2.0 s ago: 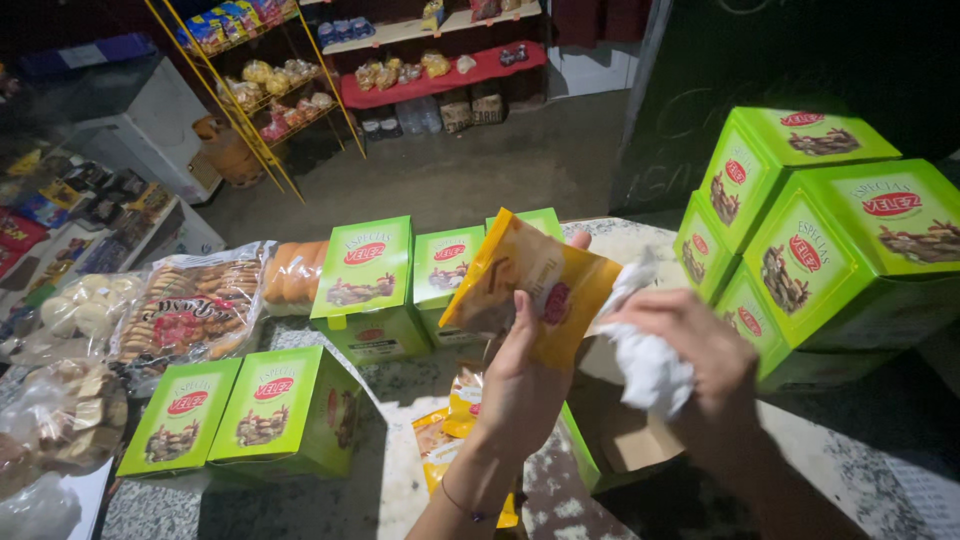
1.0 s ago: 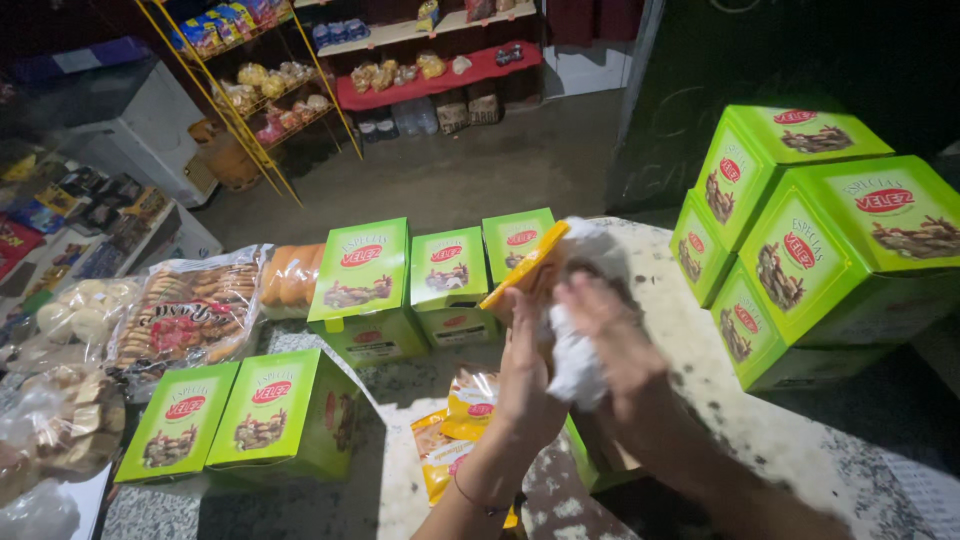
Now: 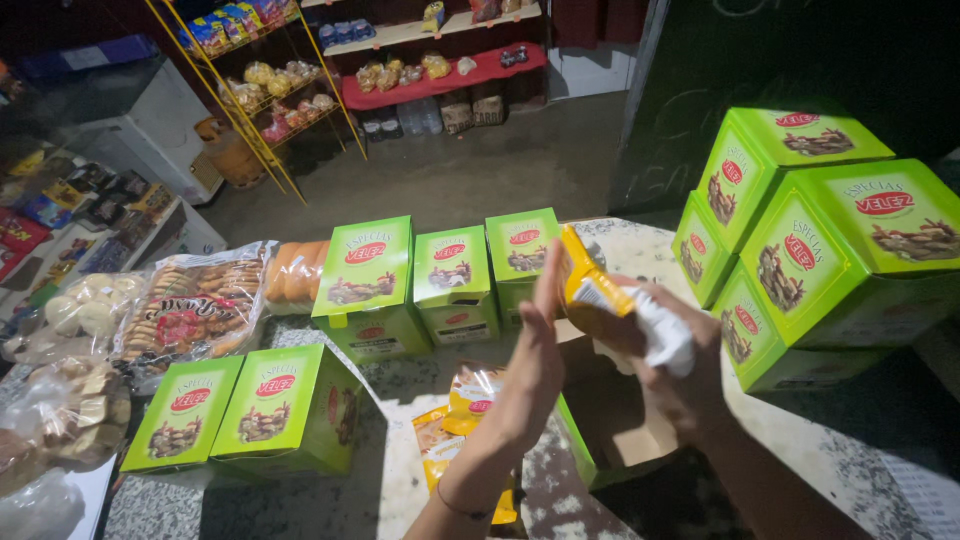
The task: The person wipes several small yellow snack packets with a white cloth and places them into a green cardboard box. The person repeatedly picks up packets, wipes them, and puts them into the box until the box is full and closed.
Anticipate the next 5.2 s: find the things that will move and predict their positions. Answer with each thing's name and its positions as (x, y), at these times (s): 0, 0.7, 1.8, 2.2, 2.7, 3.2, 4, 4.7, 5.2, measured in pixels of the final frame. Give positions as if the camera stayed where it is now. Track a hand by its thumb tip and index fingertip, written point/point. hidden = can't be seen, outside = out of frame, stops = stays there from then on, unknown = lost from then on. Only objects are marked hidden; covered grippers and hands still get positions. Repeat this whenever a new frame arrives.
white cloth: (662, 330) (683, 272) (636, 313) (580, 325) (602, 302) (700, 305) (711, 312) (743, 307) (736, 310)
yellow snack packet: (594, 293) (543, 277) (541, 289) (621, 261) (558, 302) (577, 290) (623, 331) (634, 399) (621, 432)
left hand: (529, 316)/(553, 252) (510, 282)/(546, 290) (504, 280)/(516, 234) (536, 304)/(618, 290) (570, 303)/(586, 278) (549, 331)/(562, 295) (570, 322)/(573, 277) (600, 391)/(586, 398) (586, 389)/(586, 399)
right hand: (606, 341)/(613, 296) (652, 284)/(660, 249) (625, 352)/(621, 282) (561, 344)/(553, 301) (575, 343)/(575, 307) (712, 288)/(670, 315) (670, 345)/(665, 310) (691, 301)/(687, 281) (676, 311)/(673, 293)

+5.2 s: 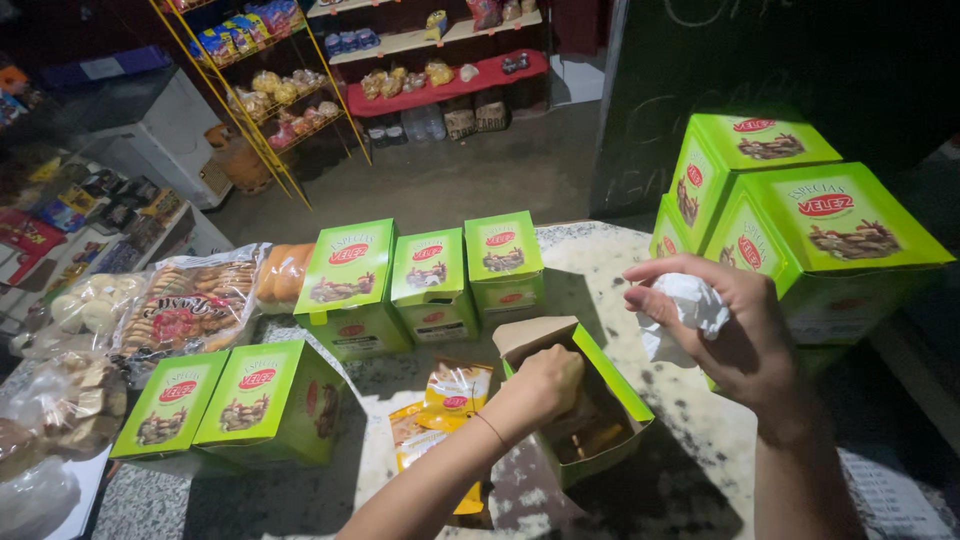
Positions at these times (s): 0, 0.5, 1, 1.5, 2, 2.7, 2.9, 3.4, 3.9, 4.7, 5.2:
white cloth: (686, 307) (672, 318) (665, 319) (669, 311) (659, 292) (606, 304) (617, 304) (622, 319) (526, 397) (532, 374) (593, 326)
yellow snack packet: (588, 428) (569, 398) stops
yellow snack packet: (456, 395) (456, 395) (456, 395) (456, 395) (473, 401) (513, 311) (529, 312) (514, 296) (436, 285) (445, 281) (444, 282)
open green cardboard box: (579, 405) (570, 406) (570, 387) (585, 382) (559, 383) stops
left hand: (565, 388)/(565, 398) (515, 394)/(509, 361) (508, 363)/(521, 359) (541, 335)/(532, 341) (443, 386)/(440, 375) (490, 284)/(485, 274) (521, 291)/(490, 251) (477, 290)/(534, 274) (398, 288)/(437, 228) (407, 287)/(470, 239) (401, 286)/(452, 238)
right hand: (630, 309)/(629, 291) (621, 313)/(620, 299) (616, 318)/(615, 305) (616, 316)/(616, 300) (620, 298)/(621, 271) (572, 321)/(561, 295) (556, 332)/(550, 305) (600, 300)/(619, 271) (506, 396)/(503, 367) (519, 386)/(525, 362) (575, 335)/(576, 300)

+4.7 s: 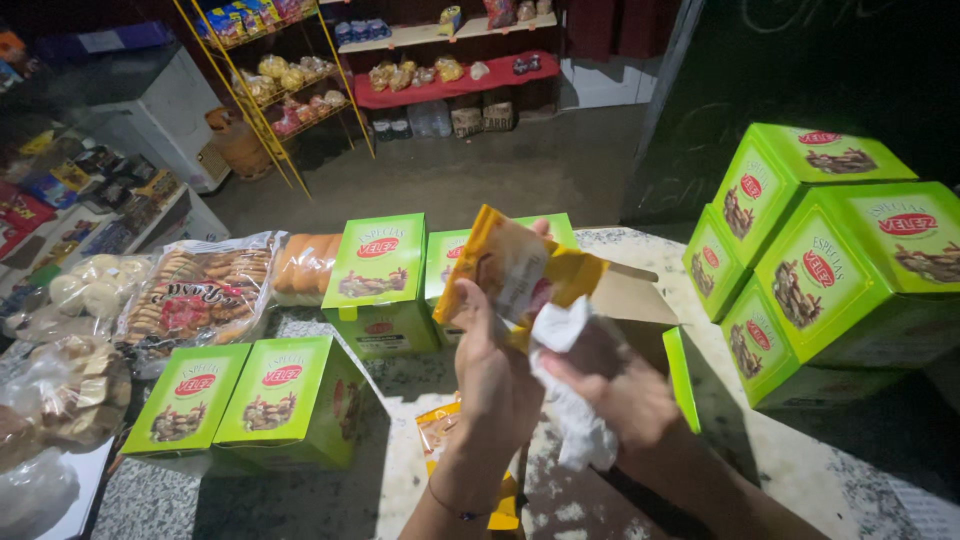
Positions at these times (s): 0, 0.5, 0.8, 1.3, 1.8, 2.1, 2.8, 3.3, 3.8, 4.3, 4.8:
white cloth: (571, 382) (669, 338) (560, 418) (641, 361) (580, 361) (631, 298) (622, 298) (689, 320) (687, 325) (689, 330) (656, 307)
yellow snack packet: (519, 282) (516, 284) (507, 282) (530, 292) (571, 271) (585, 288) (580, 288) (616, 305) (608, 333) (607, 338) (564, 292)
left hand: (466, 286)/(528, 239) (459, 285)/(509, 237) (456, 283)/(514, 236) (508, 290)/(534, 247) (506, 297)/(560, 237) (556, 310)/(596, 255) (562, 314)/(608, 270) (613, 316)/(570, 250) (610, 301)/(629, 307) (579, 301)/(596, 339) (502, 281)/(518, 234)
right hand: (559, 394)/(564, 369) (646, 346)/(651, 310) (546, 402)/(569, 389) (620, 396)/(599, 335) (562, 386)/(547, 340) (585, 370)/(609, 286) (584, 348)/(600, 280) (623, 308)/(627, 287) (598, 321)/(610, 310) (615, 319)/(640, 327) (657, 295)/(662, 281)

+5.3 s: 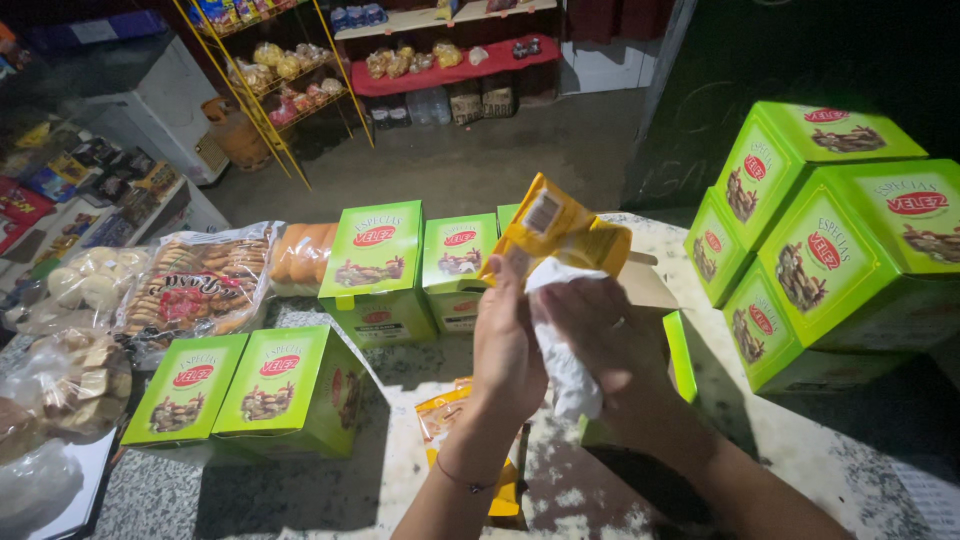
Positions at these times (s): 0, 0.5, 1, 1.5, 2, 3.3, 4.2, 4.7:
white cloth: (562, 337) (626, 296) (593, 383) (702, 313) (728, 282) hidden (692, 305) (736, 302)
yellow snack packet: (555, 247) (576, 270) (578, 266) (586, 288) (655, 324) hidden (641, 404) (641, 404)
yellow snack packet: (444, 420) (444, 420) (444, 420) (444, 420) (444, 420) (444, 420) (464, 445) (456, 450)
left hand: (509, 262)/(557, 248) (567, 288)/(597, 295) (540, 278)/(582, 287) (566, 312)/(592, 279) (668, 404)/(687, 385) (581, 419)/(596, 391) (505, 387)/(506, 373) (423, 415)/(433, 412)
right hand: (565, 357)/(546, 315) (605, 326)/(621, 273) (577, 407)/(547, 359) (674, 317)/(641, 275) (714, 325)/(676, 297) (636, 393)/(641, 402) (654, 319)/(665, 273) (702, 301)/(705, 276)

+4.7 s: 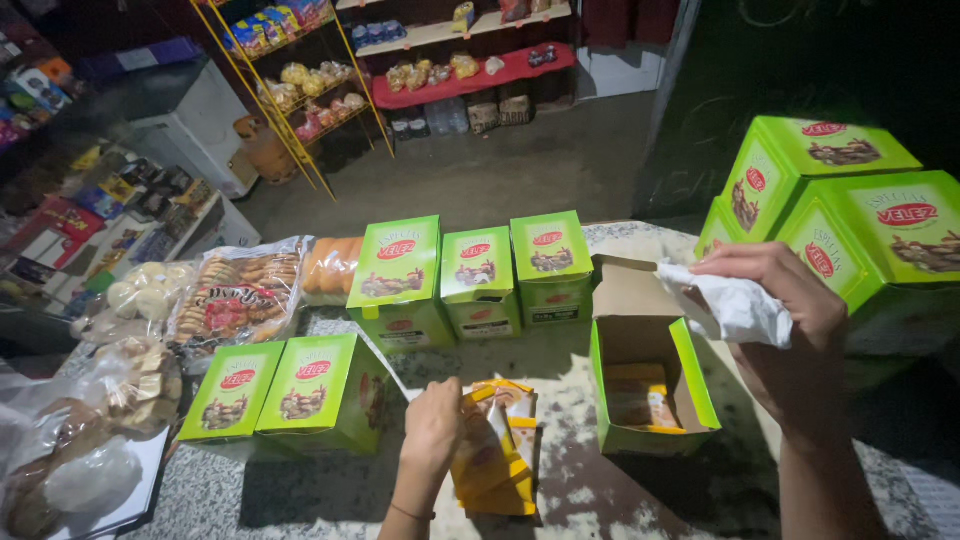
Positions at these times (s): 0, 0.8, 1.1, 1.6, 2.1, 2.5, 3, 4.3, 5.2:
white cloth: (730, 306) (630, 342) (641, 323) (599, 291) (593, 308) (628, 281) (584, 312) (595, 289) (648, 295)
yellow snack packet: (477, 447) (560, 307) (566, 285) (533, 265) (528, 257) (528, 263) (512, 254) (551, 279) (597, 275)
left hand: (446, 414)/(455, 411) (591, 296)/(565, 275) (556, 256)/(574, 251) (511, 273)/(552, 271) (481, 263)/(536, 223) (474, 250)/(537, 229) (475, 260)/(519, 226) (557, 281)/(606, 270) (585, 280)/(562, 221)
right hand: (699, 305)/(701, 282) (594, 359)/(594, 339) (612, 321)/(615, 299) (598, 330)/(593, 298) (569, 339)/(572, 307) (614, 306)/(611, 289) (581, 359)/(554, 326) (562, 354)/(571, 291) (589, 310)/(606, 282)

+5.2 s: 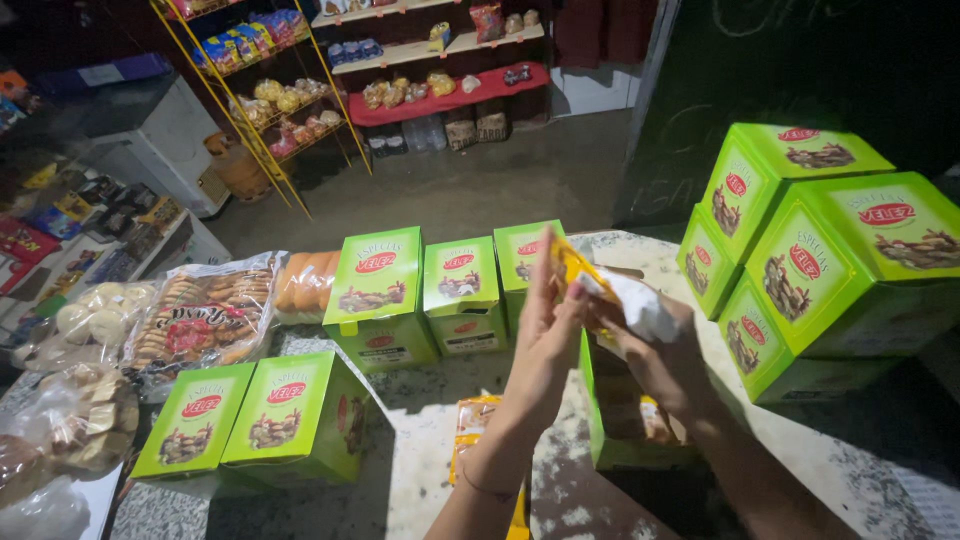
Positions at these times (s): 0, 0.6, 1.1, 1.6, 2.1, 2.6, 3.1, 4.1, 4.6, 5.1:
white cloth: (636, 305) (682, 291) (673, 271) (546, 356) (552, 360) (660, 288) (618, 292) (622, 287) (652, 290) (661, 334)
yellow snack packet: (585, 285) (588, 305) (538, 281) (492, 260) (489, 266) (529, 278) (565, 268) (558, 303) (540, 285) (583, 322)
left hand: (577, 288)/(548, 230) (554, 285)/(573, 296) (493, 293)/(529, 279) (455, 291)/(488, 269) (438, 285)/(494, 251) (479, 286)/(517, 253) (553, 299)/(607, 271) (531, 295)/(577, 284) (487, 287)/(518, 280) (566, 333)/(560, 340)
right hand: (577, 321)/(592, 292) (622, 301)/(634, 295) (653, 288)/(648, 240) (556, 347)/(516, 319) (542, 389)/(525, 342) (651, 321)/(650, 266) (607, 319)/(588, 273) (609, 318)/(595, 267) (642, 350)/(617, 275) (676, 303)/(638, 313)

